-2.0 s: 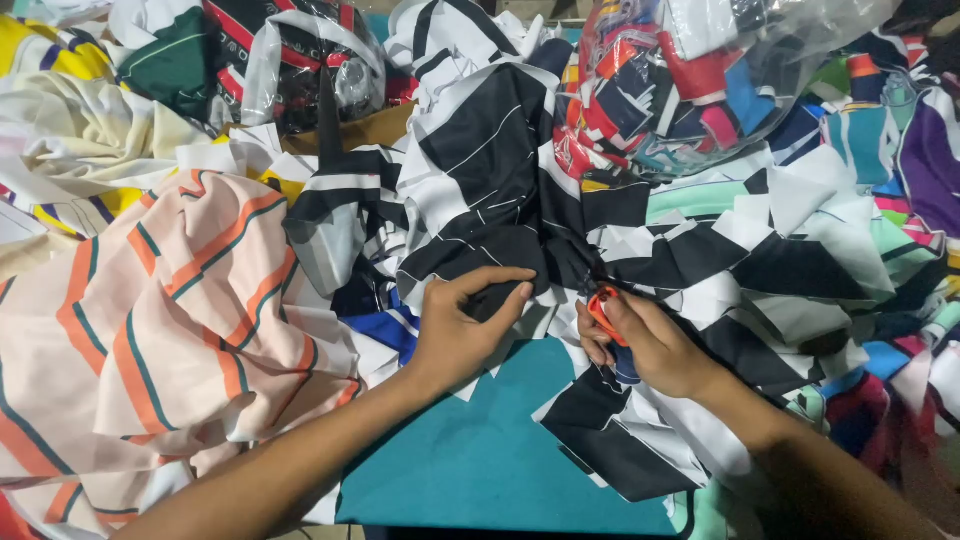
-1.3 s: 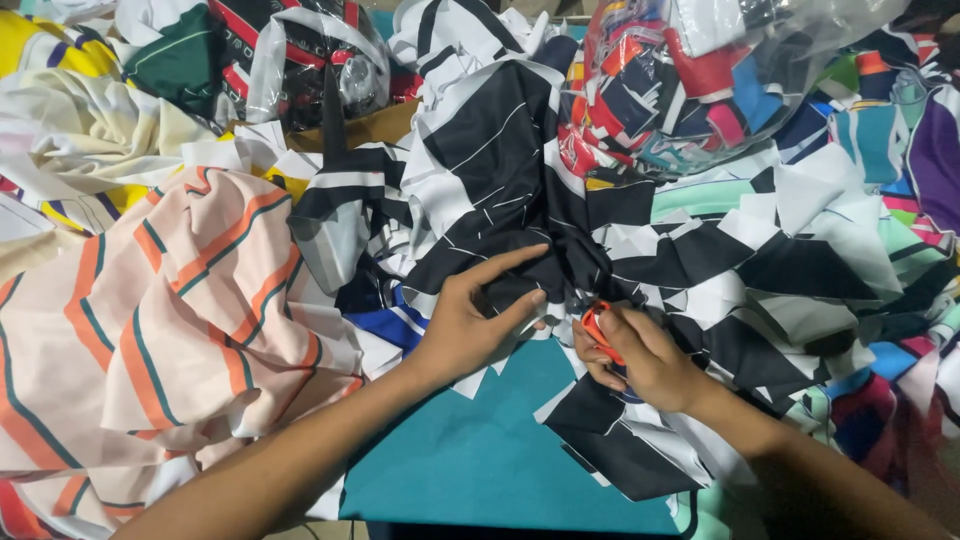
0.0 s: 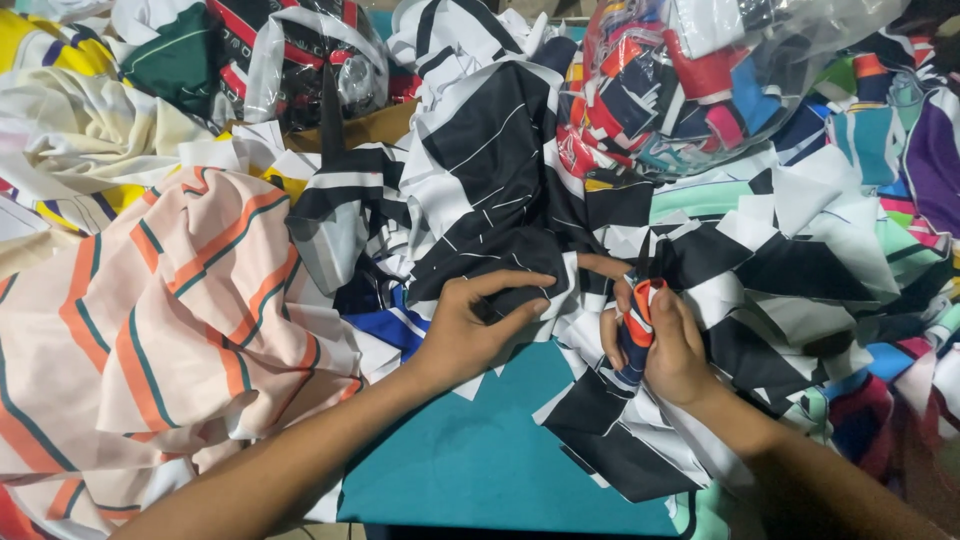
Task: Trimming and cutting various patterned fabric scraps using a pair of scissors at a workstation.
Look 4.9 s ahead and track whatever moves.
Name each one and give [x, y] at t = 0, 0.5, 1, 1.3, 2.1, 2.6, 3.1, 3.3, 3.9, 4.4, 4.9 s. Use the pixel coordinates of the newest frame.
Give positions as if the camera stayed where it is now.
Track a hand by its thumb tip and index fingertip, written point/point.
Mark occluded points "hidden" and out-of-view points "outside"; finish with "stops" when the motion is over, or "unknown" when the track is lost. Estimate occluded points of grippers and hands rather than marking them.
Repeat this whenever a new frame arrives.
orange-handled scissors: [642, 303] [593, 320] [587, 327] [608, 306] [581, 331] stops
left hand: [547, 300]/[556, 277] [532, 290]/[535, 255] [536, 292]/[532, 251] [535, 289]/[534, 251] [547, 299]/[548, 261] stops
right hand: [670, 292]/[621, 312] [601, 311]/[591, 353] [595, 307]/[592, 362] [620, 288]/[598, 338] [591, 315]/[594, 371] [580, 318]/[594, 382] [582, 319]/[591, 374] [581, 320]/[591, 377] stops

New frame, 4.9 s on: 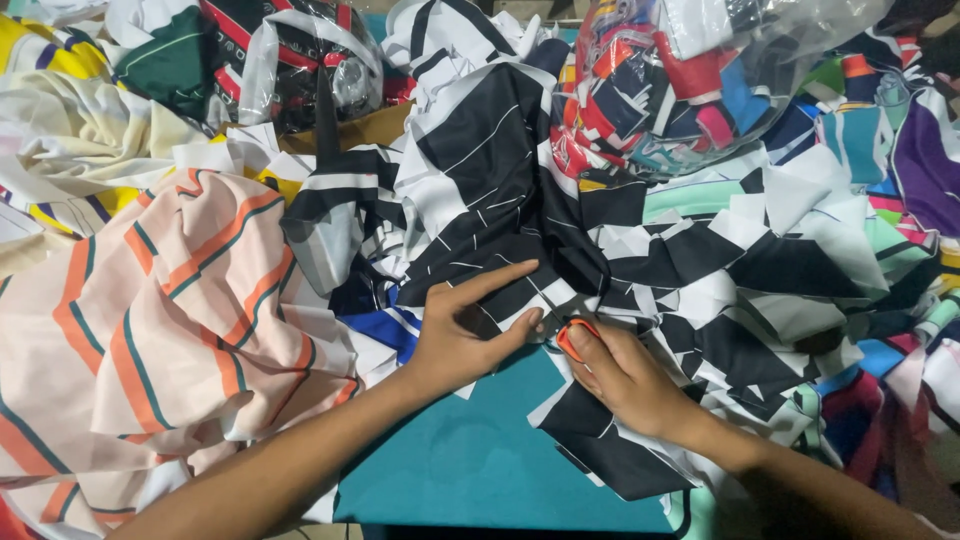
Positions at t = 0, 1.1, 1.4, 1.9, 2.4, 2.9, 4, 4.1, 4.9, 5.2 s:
left hand: [541, 309]/[542, 263] [542, 314]/[538, 263] [540, 310]/[535, 257] [542, 309]/[536, 254] [542, 310]/[542, 255] [542, 313]/[540, 256] [536, 310]/[535, 252] stops

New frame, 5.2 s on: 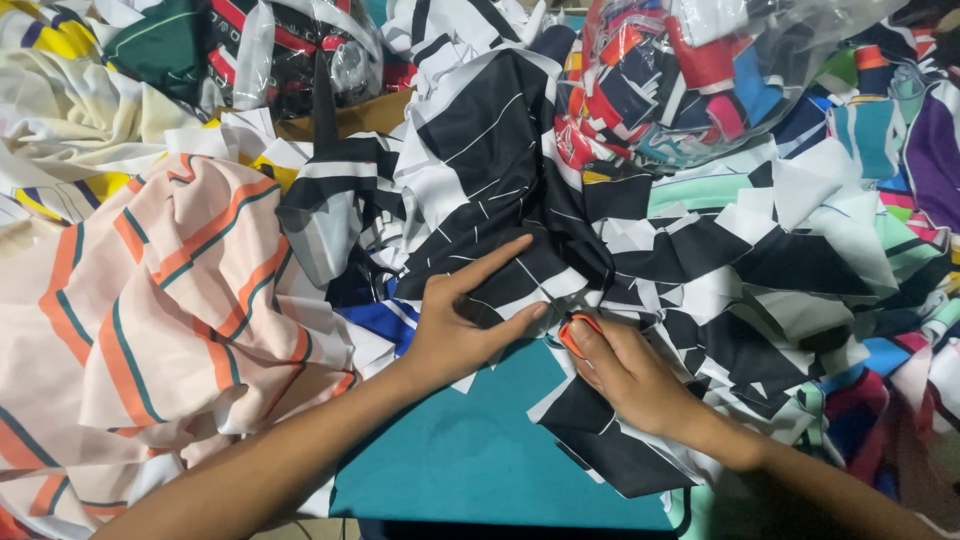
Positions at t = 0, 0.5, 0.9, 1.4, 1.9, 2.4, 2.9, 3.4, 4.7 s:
right hand: [573, 303]/[592, 370] [572, 315]/[590, 380] [572, 316]/[592, 384] [571, 314]/[592, 385] [571, 318]/[594, 386] [570, 322]/[589, 390] [572, 318]/[594, 386] [574, 315]/[596, 382] [569, 318]/[580, 375]

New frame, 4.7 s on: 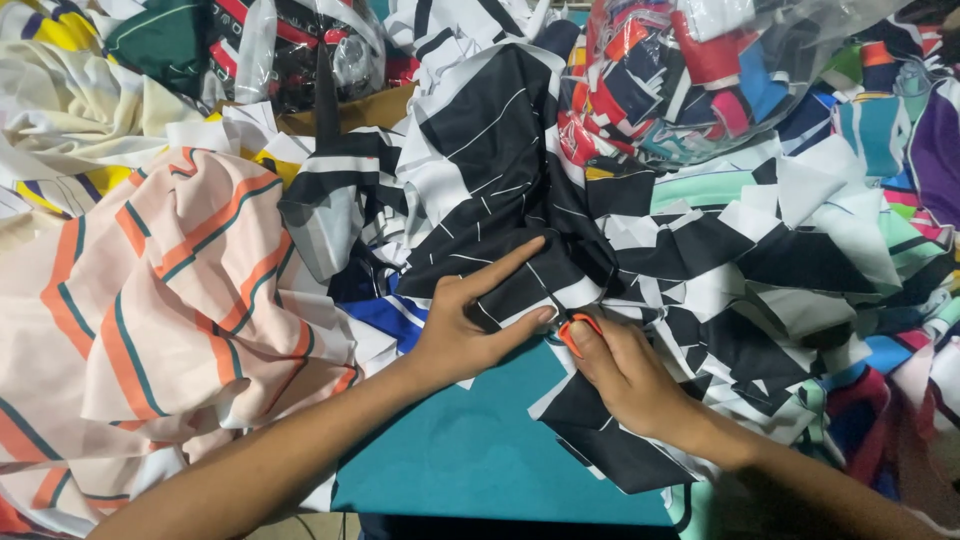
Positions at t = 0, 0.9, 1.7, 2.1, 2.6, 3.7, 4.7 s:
left hand: [552, 310]/[549, 238] [539, 299]/[523, 220] [540, 300]/[524, 221] [544, 306]/[530, 226] [544, 307]/[531, 229] [548, 314]/[541, 236] [544, 305]/[546, 248]
right hand: [574, 315]/[584, 372] [575, 318]/[580, 373] [576, 320]/[579, 375] [573, 318]/[578, 373] [578, 321]/[578, 376] [576, 320]/[578, 373] [575, 328]/[567, 357]

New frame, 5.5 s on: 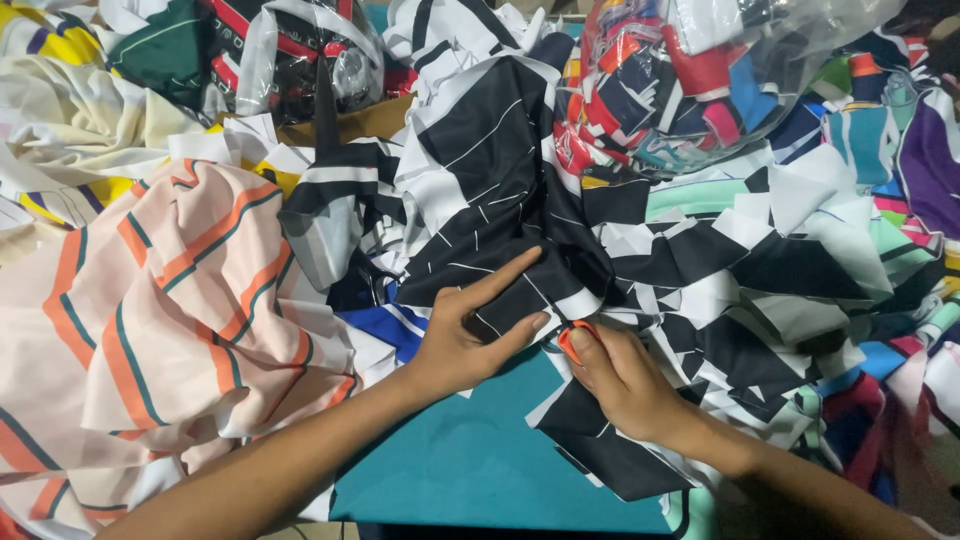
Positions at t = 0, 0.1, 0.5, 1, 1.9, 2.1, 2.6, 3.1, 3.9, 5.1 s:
right hand: [575, 332]/[579, 367] [573, 333]/[572, 367] [571, 333]/[573, 368] [572, 331]/[580, 369] [571, 333]/[565, 362] [572, 333]/[566, 362] [574, 332]/[554, 355] [573, 333]/[561, 361] [572, 330]/[569, 366] [568, 335]/[576, 372]

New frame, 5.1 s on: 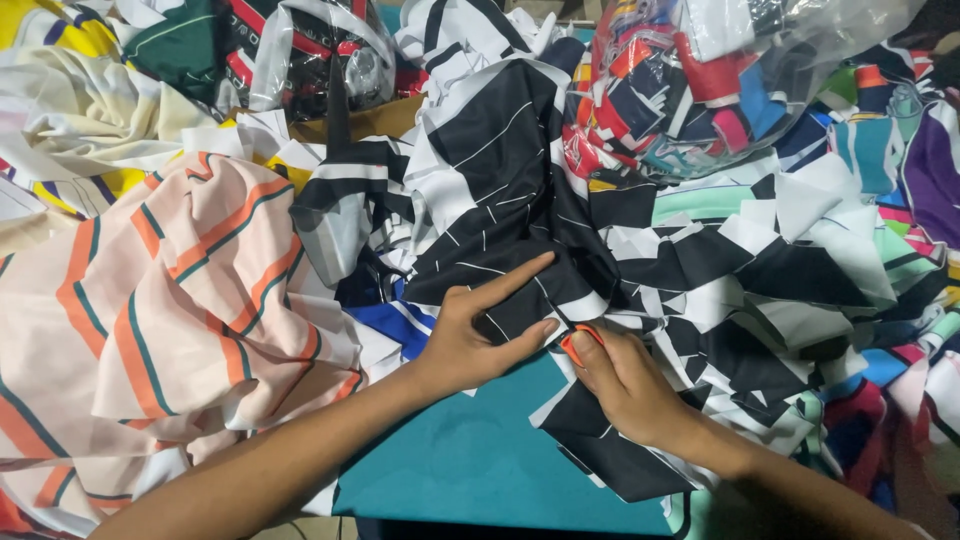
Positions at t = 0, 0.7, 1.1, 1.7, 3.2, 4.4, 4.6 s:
orange-handled scissors: [574, 337] [582, 331] [608, 321] [628, 310] [623, 310] [628, 341] [622, 332]
left hand: [554, 324]/[550, 255] [526, 286]/[542, 250] [544, 302]/[548, 264] [555, 343]/[577, 297] [551, 312]/[510, 344] [557, 293]/[559, 252] [562, 298]/[560, 257]
right hand: [574, 335]/[581, 372] [583, 331]/[586, 368] [583, 329]/[576, 332] [595, 317]/[609, 346] [589, 326]/[607, 348] [604, 351]/[590, 329] [595, 337]/[592, 297]

